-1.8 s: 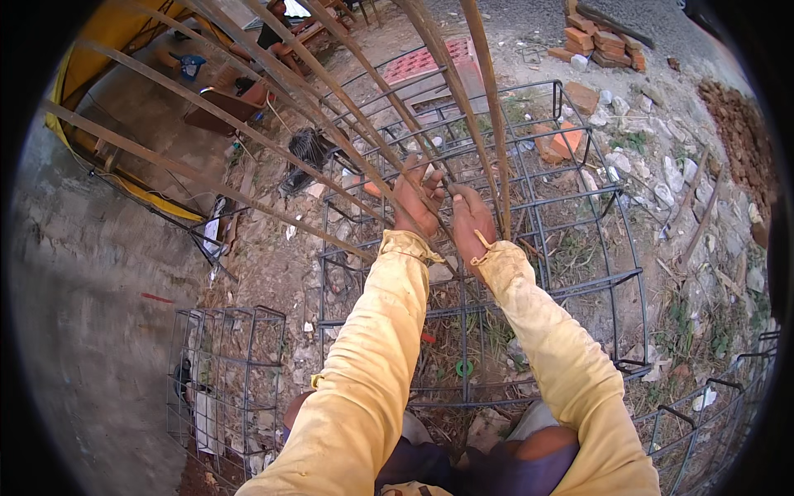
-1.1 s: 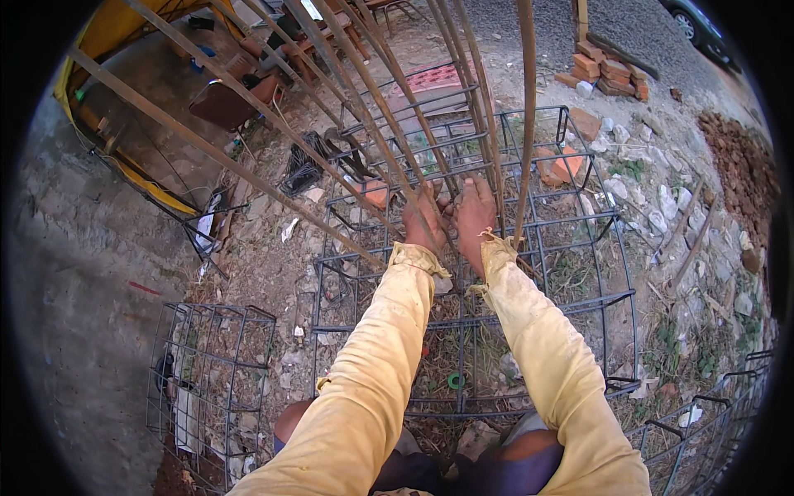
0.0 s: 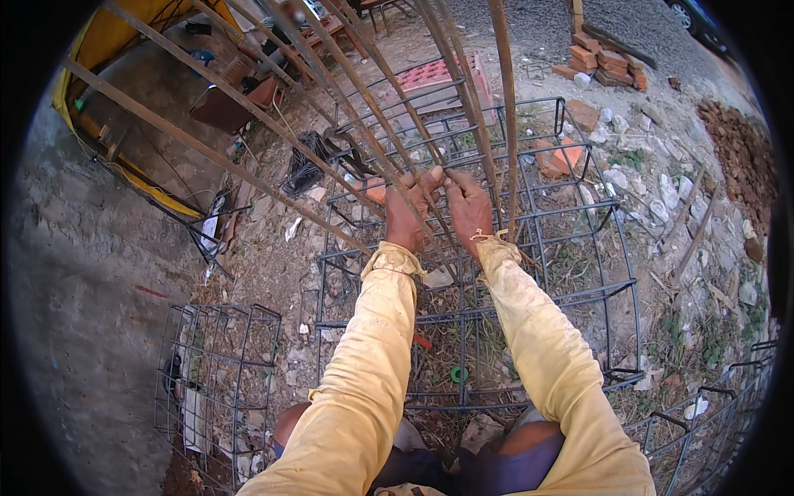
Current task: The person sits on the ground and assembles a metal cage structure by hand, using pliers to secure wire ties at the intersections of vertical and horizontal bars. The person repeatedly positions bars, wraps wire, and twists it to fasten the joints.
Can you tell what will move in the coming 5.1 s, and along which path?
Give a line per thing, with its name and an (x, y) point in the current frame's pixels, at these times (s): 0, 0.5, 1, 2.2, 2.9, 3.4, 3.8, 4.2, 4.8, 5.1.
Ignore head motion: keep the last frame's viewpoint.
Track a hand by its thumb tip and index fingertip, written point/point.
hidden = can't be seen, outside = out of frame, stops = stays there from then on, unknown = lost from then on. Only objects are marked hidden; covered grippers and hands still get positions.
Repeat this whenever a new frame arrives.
left hand: (436, 170)/(437, 174) (447, 159)/(428, 172) (439, 151)/(405, 147) (418, 170)/(417, 174) (433, 173)/(431, 175) (437, 166)/(439, 159) (434, 168)/(438, 164) (437, 168)/(438, 164) (436, 166)/(438, 164) (418, 214)/(430, 216)
right hand: (451, 182)/(450, 172) (447, 185)/(446, 173) (447, 188)/(447, 171) (442, 190)/(442, 178) (450, 212)/(452, 192) (443, 196)/(441, 187) (470, 177)/(460, 188) (450, 192)/(450, 210) (462, 221)/(458, 201) (490, 237)/(463, 238)

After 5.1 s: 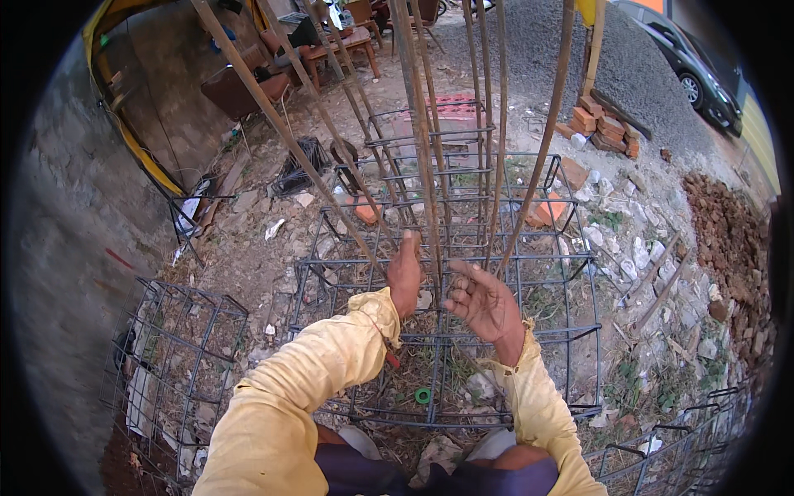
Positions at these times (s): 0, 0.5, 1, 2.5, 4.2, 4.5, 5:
red-handled pliers: (392, 358) (392, 358) (392, 358) (373, 352) (474, 223) (475, 219) (468, 238)
left hand: (415, 236)/(421, 241) (255, 98)/(300, 89) (324, 28)/(426, 34) (339, 23)/(418, 45) (370, 28)/(429, 54) (382, 26)/(430, 42) (376, 26)/(432, 46)
right hand: (479, 268)/(453, 265) (473, 306)/(459, 309) (467, 341)/(459, 343) (376, 360)/(382, 349) (482, 266)/(489, 256) (486, 254)/(486, 230) (481, 263)/(492, 252)

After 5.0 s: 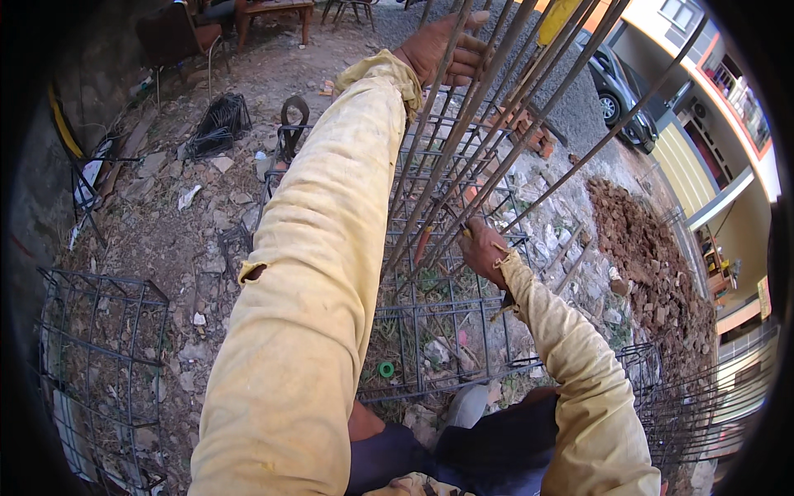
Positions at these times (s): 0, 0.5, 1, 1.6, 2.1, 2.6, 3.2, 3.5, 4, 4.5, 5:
red-handled pliers: (449, 216) (575, 240) (487, 242) (458, 210) (450, 206) (451, 226) (447, 231) (444, 236) (446, 234) (447, 232) (440, 232)
left hand: (477, 16)/(490, 49) (471, 11)/(497, 49) (466, 8)/(490, 47) (469, 8)/(491, 52) (461, 8)/(487, 50) (457, 10)/(475, 51) (433, 0)/(468, 44) outside/(462, 42) outside/(464, 38) outside/(462, 36) outside/(464, 38)
right hand: (464, 238)/(470, 229) (584, 251)/(576, 244) (481, 251)/(473, 235) (468, 233)/(460, 215) (467, 235)/(468, 218) (456, 251)/(470, 234) (448, 247)/(443, 257) (444, 254)/(435, 256) (463, 243)/(437, 254) (453, 254)/(440, 254) (457, 251)/(433, 263)

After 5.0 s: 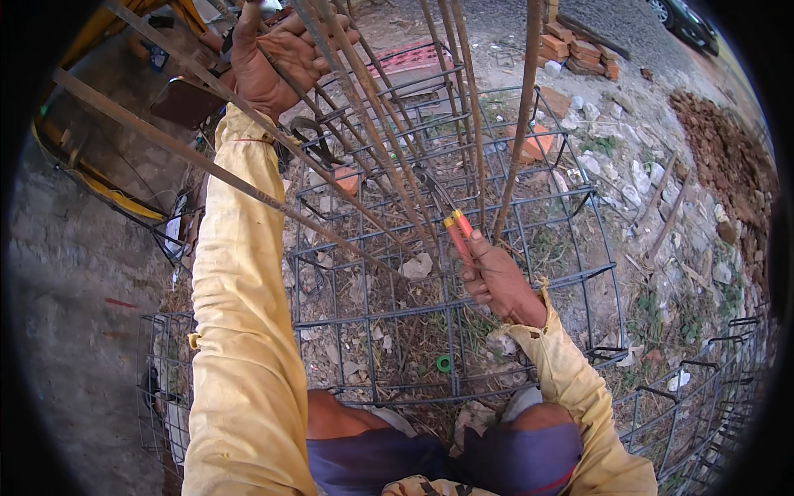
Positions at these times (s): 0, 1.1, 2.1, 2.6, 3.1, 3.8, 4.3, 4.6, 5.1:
red-handled pliers: (452, 218) (443, 223) (449, 228) (468, 226) (485, 264) (460, 294) (568, 266) (610, 248) (562, 282)
thin tie wire: hidden hidden hidden hidden hidden (389, 289) (286, 302) (347, 301) (331, 307)
left hand: (229, 15)/(325, 11) (224, 20)/(333, 3) (227, 19)/(329, 9) (244, 15)/outside (260, 246)/(278, 238) (408, 314)/(396, 317) (297, 266)/(330, 285) (367, 277)/(386, 297) (354, 287)/(382, 298)
right hand: (472, 239)/(455, 254) (451, 245)/(451, 250) (463, 234)/(446, 244) (455, 262)/(462, 256) (472, 294)/(480, 284) (462, 307)/(463, 284) (597, 254)/(575, 257) (624, 242)/(622, 235) (562, 256)/(569, 235)

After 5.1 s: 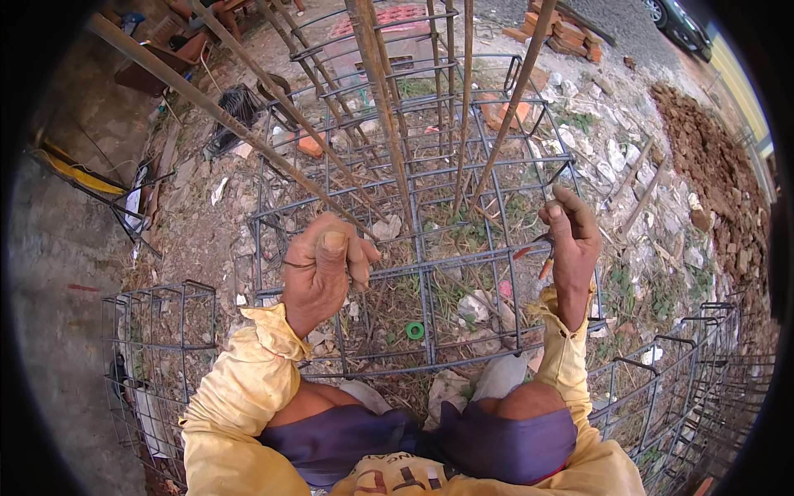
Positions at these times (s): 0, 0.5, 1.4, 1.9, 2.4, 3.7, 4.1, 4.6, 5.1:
thin tie wire: (300, 263) (252, 257) hidden hidden hidden hidden hidden (355, 272) (293, 260)
left hand: (328, 237)/(359, 253) (260, 224)/(306, 255) (164, 234)/(202, 265) unknown
right hand: (551, 217)/(556, 196) (365, 301)/(360, 266) (380, 290)/(375, 283) (439, 282)/(429, 276) (517, 288)/(518, 284) outside outside unknown

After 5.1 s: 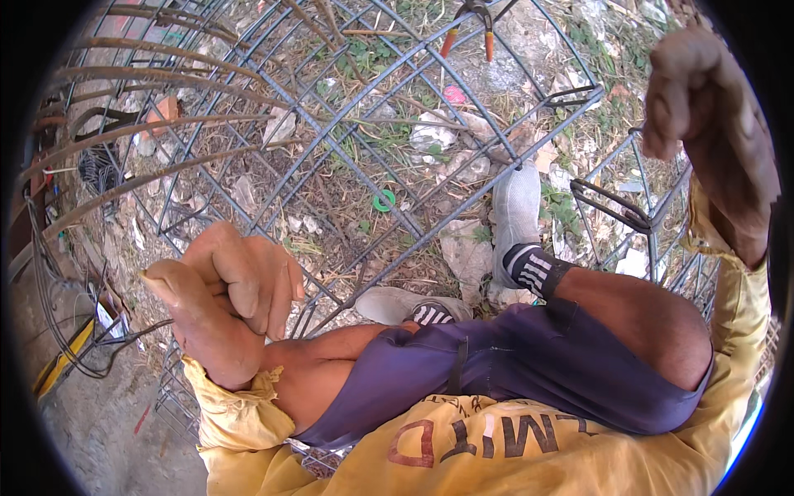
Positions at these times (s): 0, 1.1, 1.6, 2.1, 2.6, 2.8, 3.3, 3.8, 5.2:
thin tie wire: (93, 347) (210, 325) (191, 333) (207, 239) (269, 96) (287, 116) (135, 92) outside (114, 18)
left hand: (129, 260)/(236, 303) (81, 324)/(119, 367) (88, 294)/(120, 337) (77, 255)/(149, 314) (376, 213)/(384, 216) (418, 197)/(403, 187) (124, 224)/(142, 201) unknown

